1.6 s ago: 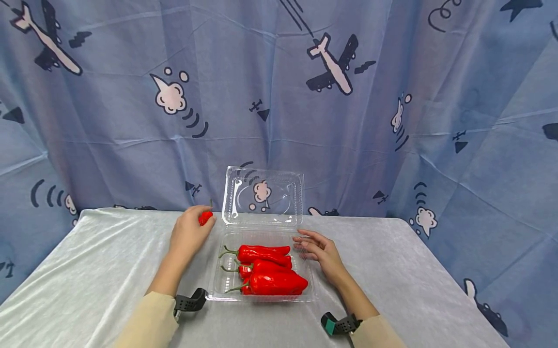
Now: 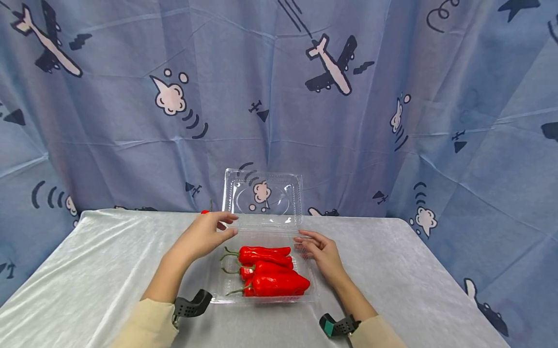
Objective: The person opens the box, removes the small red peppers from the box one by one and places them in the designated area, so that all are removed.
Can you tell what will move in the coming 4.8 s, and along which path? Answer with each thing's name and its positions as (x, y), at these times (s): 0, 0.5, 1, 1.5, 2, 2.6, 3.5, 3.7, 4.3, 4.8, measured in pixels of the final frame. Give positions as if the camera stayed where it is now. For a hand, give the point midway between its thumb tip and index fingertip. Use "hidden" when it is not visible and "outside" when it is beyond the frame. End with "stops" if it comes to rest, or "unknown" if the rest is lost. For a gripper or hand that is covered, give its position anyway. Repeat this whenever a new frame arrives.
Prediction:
clear plastic clamshell box: (262, 240) (267, 235) (270, 230) stops
red pepper: (261, 255) (261, 255) (261, 255) (268, 248) (268, 247) (265, 243) (260, 239) (258, 237) (249, 235) (238, 238)
left hand: (247, 225) (257, 236) (266, 245) (264, 246) (264, 244) (263, 237) (258, 228) (257, 226) (252, 221) (249, 222)

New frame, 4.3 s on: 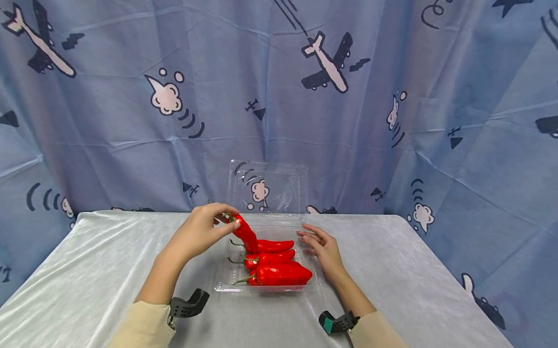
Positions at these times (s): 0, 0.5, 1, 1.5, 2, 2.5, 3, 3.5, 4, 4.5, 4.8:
red pepper: (246, 234) (235, 237) (237, 238) (238, 239) (237, 237) (235, 236) (234, 236) (229, 231) (222, 225) (216, 222) (212, 223)
left hand: (249, 220) (247, 221) (247, 223) (250, 224) (247, 220) (246, 222) (246, 219) (240, 213) (230, 208) (222, 205) (222, 208)

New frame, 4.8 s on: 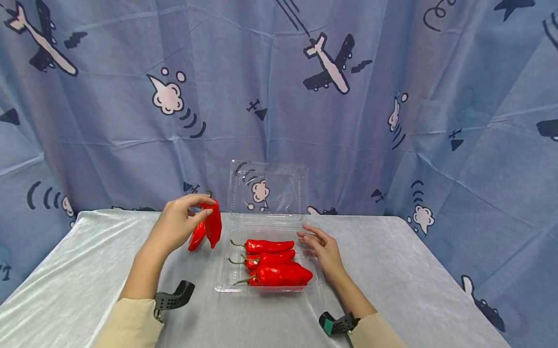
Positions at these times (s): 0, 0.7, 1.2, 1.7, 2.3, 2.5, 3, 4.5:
left hand: (223, 208) (227, 214) (226, 215) (228, 214) (227, 216) (229, 218) (231, 229) (235, 226)

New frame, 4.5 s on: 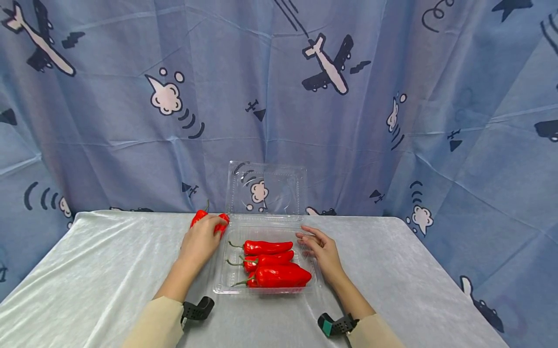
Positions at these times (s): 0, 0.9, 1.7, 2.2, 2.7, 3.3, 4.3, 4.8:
left hand: (233, 227) (257, 229) (272, 245) (274, 250) (279, 257) (276, 254) (276, 255) (273, 260)

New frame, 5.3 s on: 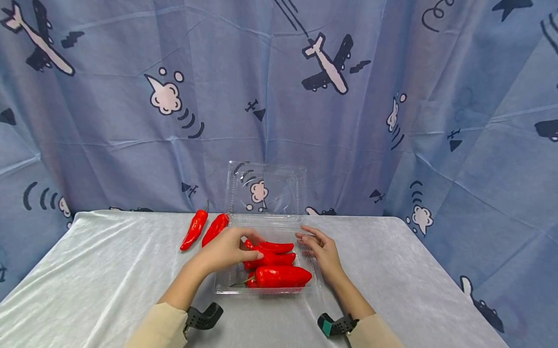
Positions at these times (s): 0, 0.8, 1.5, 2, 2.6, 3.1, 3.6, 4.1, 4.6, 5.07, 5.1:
red pepper: (268, 256) (262, 251) (255, 240) (247, 234) (232, 232) (236, 237) (238, 236) (239, 234) (234, 228) (225, 222) (224, 221)
left hand: (272, 251) (267, 240) (261, 227) (255, 219) (247, 216) (252, 221) (253, 221) (252, 218) (248, 211) (235, 203) (234, 202)

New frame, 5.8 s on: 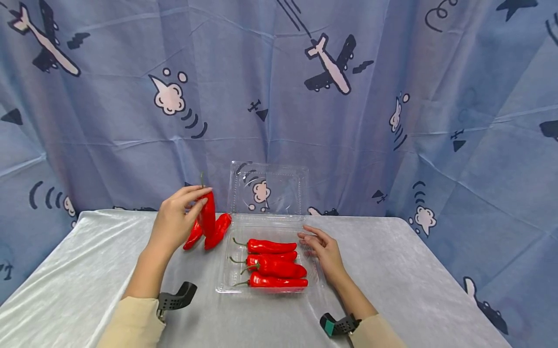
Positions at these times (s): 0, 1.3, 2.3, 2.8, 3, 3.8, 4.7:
red pepper: (207, 213) (206, 226) (207, 221) (207, 225) (210, 224) stops
left hand: (218, 196) (221, 208) (223, 212) (223, 216) (223, 220) (224, 225) (223, 225)

